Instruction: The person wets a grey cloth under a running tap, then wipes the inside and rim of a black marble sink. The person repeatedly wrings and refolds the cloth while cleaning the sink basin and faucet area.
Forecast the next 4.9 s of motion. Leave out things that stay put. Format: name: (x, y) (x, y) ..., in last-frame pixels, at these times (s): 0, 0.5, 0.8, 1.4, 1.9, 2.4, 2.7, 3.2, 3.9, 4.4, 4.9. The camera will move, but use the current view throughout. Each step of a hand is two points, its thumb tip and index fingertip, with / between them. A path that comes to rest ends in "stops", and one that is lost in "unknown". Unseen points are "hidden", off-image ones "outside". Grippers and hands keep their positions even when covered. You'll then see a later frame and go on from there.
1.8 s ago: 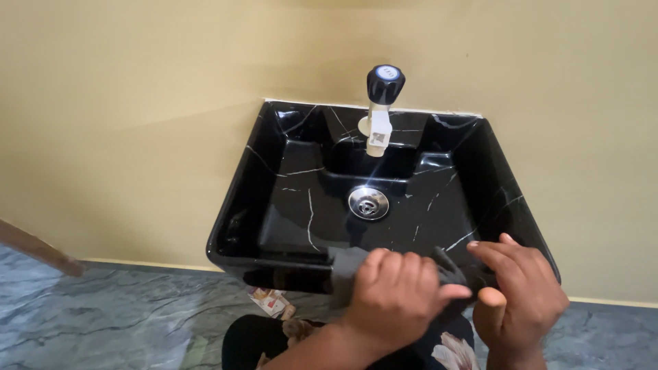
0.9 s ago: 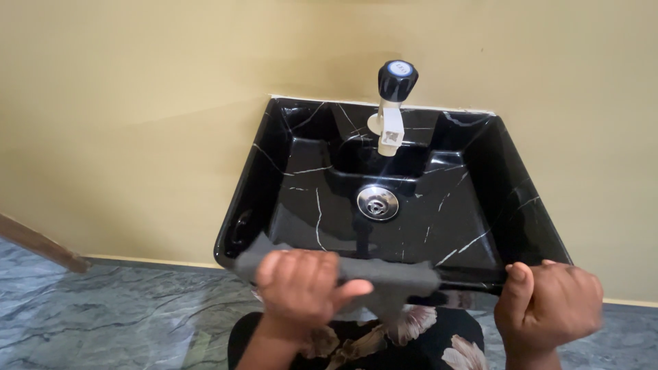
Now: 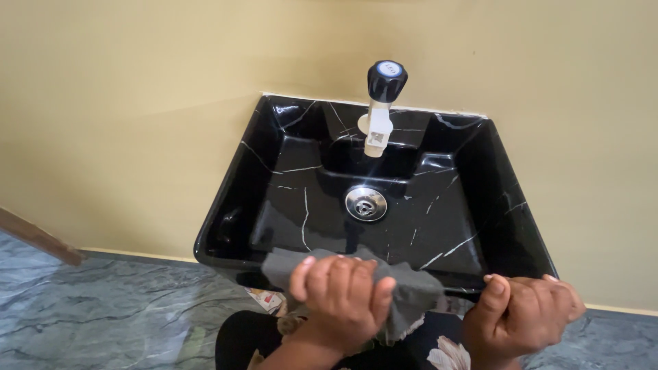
grey cloth: (360, 282) (411, 282) (358, 284) (231, 237) (247, 174) (250, 163) (233, 206) (236, 244) (332, 265) (404, 288) (408, 284)
left hand: (388, 280)/(367, 263) (457, 308)/(438, 269) (379, 298)/(352, 262) (175, 200)/(227, 218) (230, 105)/(253, 141) (222, 104)/(250, 139) (193, 157)/(234, 188) (225, 256)/(233, 258) (386, 278)/(372, 266) (452, 316)/(462, 287) (301, 260)/(286, 265)
right hand: (501, 273)/(491, 286) (500, 301)/(490, 285) (496, 294)/(490, 287) (494, 279)/(491, 295) (508, 287)/(502, 295) (492, 277)/(489, 281) (483, 277)/(476, 277) (480, 283)/(475, 281) (474, 284)/(473, 279) (472, 313)/(493, 286) (370, 322)/(384, 299)

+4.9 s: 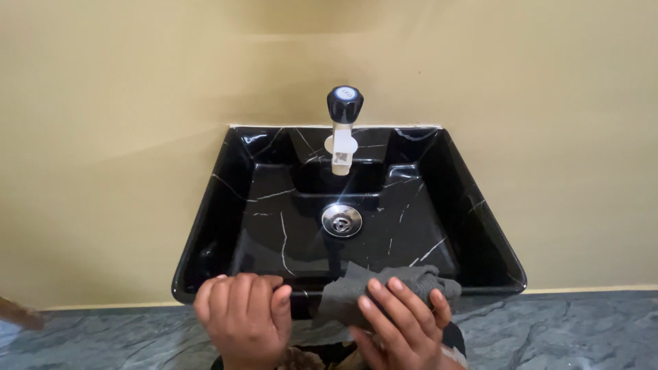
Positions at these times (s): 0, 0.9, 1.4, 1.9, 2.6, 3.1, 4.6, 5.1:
grey cloth: (389, 290) (353, 287) (459, 278) (480, 283) (416, 296) (497, 246) (486, 219) (504, 265)
left hand: (285, 280)/(271, 287) (283, 284)/(269, 284) (282, 287)/(269, 285) (276, 286)/(268, 286) (279, 285)/(266, 279) (281, 288)/(267, 282) (276, 294)/(264, 280) (274, 293)/(262, 279)
right hand: (357, 332)/(368, 307) (331, 307)/(353, 280) (455, 305)/(470, 279) (432, 317)/(462, 303) (392, 305)/(400, 294) (508, 238)/(490, 237) (508, 200)/(480, 182) (521, 265)/(513, 286)

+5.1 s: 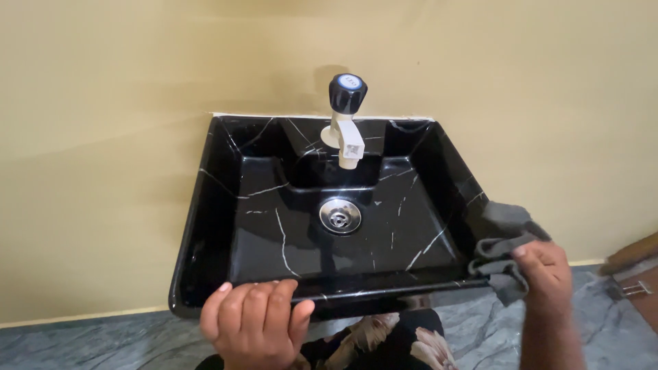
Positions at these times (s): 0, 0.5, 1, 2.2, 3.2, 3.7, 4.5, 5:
grey cloth: (506, 250) (444, 185) (439, 193) (416, 314) outside outside (393, 350) (434, 300)
left hand: (310, 298)/(286, 283) (314, 298)/(287, 282) (308, 299)/(284, 278) (361, 348)/(339, 316) (359, 349)/(339, 366) outside/(372, 360) outside/(306, 353) (364, 262)/(354, 231)
right hand: (523, 249)/(514, 269) (429, 189)/(427, 168) (419, 186)/(425, 185) (414, 334)/(409, 322) (407, 349)/(382, 325) outside/(366, 339) (469, 321)/(470, 306) (484, 215)/(489, 206)

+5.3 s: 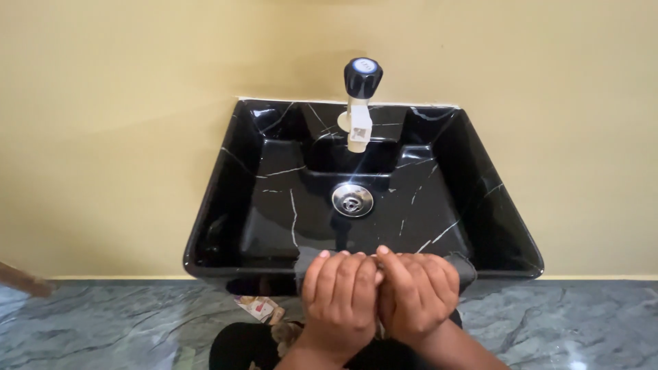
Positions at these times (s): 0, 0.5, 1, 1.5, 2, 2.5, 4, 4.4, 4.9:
grey cloth: (382, 269) (425, 258) (474, 252) (418, 266) (306, 285) (262, 275) (237, 141) (225, 189) (222, 249)
left hand: (378, 265)/(370, 253) (421, 252)/(406, 248) (488, 274)/(463, 265) (426, 279)/(407, 261) (304, 273)/(279, 260) (331, 281)/(317, 258) (195, 92)/(228, 128) (187, 149)/(218, 186) (187, 233)/(210, 249)
right hand: (386, 256)/(383, 240) (426, 251)/(424, 236) (492, 260)/(490, 250) (426, 274)/(426, 262) (449, 249)/(449, 246) (443, 258)/(445, 257) unknown

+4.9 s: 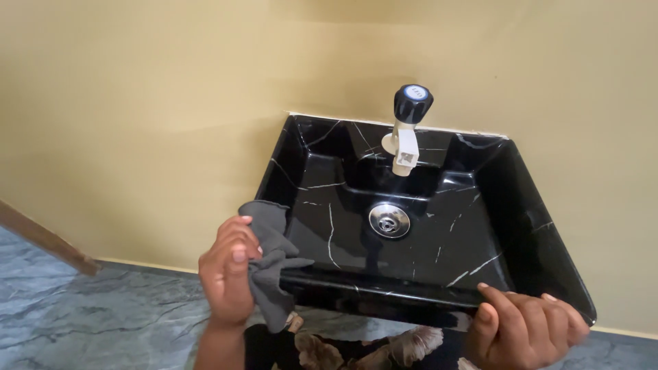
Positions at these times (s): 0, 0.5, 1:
grey cloth: (269, 262) (330, 283) (395, 302)
left hand: (241, 244)/(257, 261) (390, 300)/(377, 278) (454, 337)/(469, 298)
right hand: (489, 296)/(492, 288) (490, 299)/(494, 290) (492, 310)/(492, 286)

